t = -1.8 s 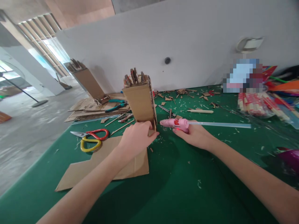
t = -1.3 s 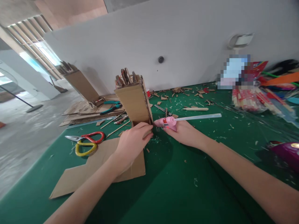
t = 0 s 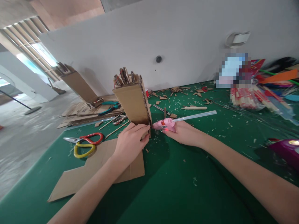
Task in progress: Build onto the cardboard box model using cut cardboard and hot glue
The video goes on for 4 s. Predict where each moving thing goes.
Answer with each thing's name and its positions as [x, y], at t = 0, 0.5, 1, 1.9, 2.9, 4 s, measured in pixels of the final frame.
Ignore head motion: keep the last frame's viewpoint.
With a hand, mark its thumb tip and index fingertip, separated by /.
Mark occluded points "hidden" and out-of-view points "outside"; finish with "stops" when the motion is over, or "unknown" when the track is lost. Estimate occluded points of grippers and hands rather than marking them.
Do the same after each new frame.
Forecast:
right hand: [165, 130]/[157, 127] [166, 134]/[167, 137] unknown

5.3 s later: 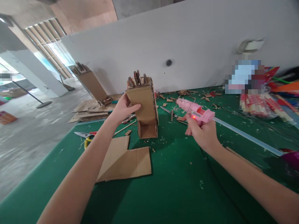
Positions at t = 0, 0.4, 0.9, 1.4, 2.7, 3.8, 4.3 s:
cardboard box model: [144, 106] [149, 104] [150, 103] [149, 105] stops
pink hot glue gun: [196, 112] [195, 120] [185, 126] [179, 135] [173, 139] [172, 140] [180, 136]
left hand: [142, 105]/[138, 92] [147, 104]/[142, 94] [155, 103]/[143, 98] [159, 98]/[144, 96] stops
right hand: [186, 116]/[184, 123] [184, 124]/[184, 125] [177, 132]/[183, 135] [173, 139]/[180, 141] [168, 143]/[175, 145] [168, 144]/[175, 147] [175, 141]/[182, 144]

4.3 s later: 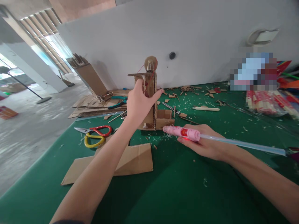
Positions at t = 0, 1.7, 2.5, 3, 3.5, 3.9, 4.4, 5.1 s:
pink hot glue gun: [184, 133] hidden [196, 127] [194, 128] [203, 114] [209, 105] [206, 107] [206, 107]
left hand: [162, 91]/[148, 92] [161, 90]/[148, 91] [159, 90]/[149, 90] [160, 89]/[150, 90] [157, 92]/[148, 89] [149, 91]/[149, 84] [141, 93]/[143, 85] [157, 123]/[160, 118]

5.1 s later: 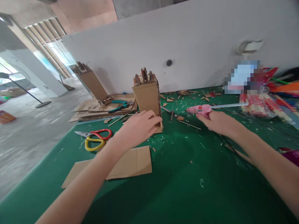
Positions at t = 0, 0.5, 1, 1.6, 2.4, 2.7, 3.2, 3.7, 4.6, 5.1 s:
left hand: [154, 126]/[158, 122] [161, 129]/[163, 127] [150, 115]/[145, 100] [150, 107]/[147, 100] [149, 108]/[146, 101] [149, 108]/[146, 100] [149, 108]/[146, 101] [149, 108]/[146, 101] [150, 108]/[146, 99] [147, 107]/[143, 97]
right hand: [197, 115]/[204, 124] [197, 117]/[205, 123] [188, 129]/[206, 137] [163, 127]/[168, 130] [165, 126]/[168, 130] [165, 126]/[168, 131] [165, 126]/[168, 131] [164, 127]/[168, 131] [185, 141]/[179, 148] [184, 140]/[180, 146]

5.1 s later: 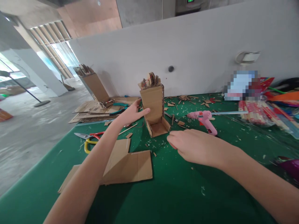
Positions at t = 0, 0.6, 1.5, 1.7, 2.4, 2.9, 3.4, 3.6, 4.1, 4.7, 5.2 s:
thin wooden stick: [128, 129] [128, 129] [132, 124] [138, 130] [161, 138] [160, 138] [162, 134] [156, 148] [153, 135] [165, 142] [166, 145]
left hand: [150, 111]/[146, 101] [153, 159]/[150, 156] [124, 130]/[126, 128] [127, 136]/[130, 134] [147, 141]/[147, 142] [148, 139]/[145, 138] [151, 144]/[154, 140] [157, 144]/[161, 148] [150, 141]/[154, 144] [159, 143]/[163, 142] [153, 141]/[158, 136]
right hand: [186, 146]/[182, 152] [183, 138]/[182, 136] [183, 137]/[183, 137] [183, 135]/[183, 134] [177, 138]/[175, 139] [178, 139]/[176, 142] [174, 142]/[170, 145] [170, 153]/[165, 155] [185, 137]/[188, 137] [183, 139]/[180, 136] [177, 144]/[176, 146]

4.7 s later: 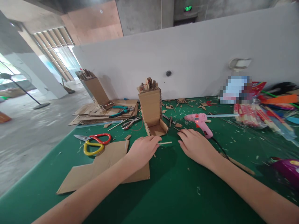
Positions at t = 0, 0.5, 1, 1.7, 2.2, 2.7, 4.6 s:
flat notched cardboard sheet: [105, 164] [105, 164] [105, 164] [105, 164] [105, 164] [105, 164] [118, 169]
left hand: [157, 145]/[160, 143] [150, 142]/[155, 137] [147, 113]/[131, 97] [148, 113]/[146, 106] [148, 114]/[145, 107] [147, 114]/[145, 106] [112, 149]/[113, 144]
right hand: [179, 140]/[177, 137] [174, 145]/[173, 148] [165, 127]/[168, 135] [162, 129]/[164, 136] [161, 131]/[164, 136] [160, 130]/[165, 136] [146, 194]/[148, 162]

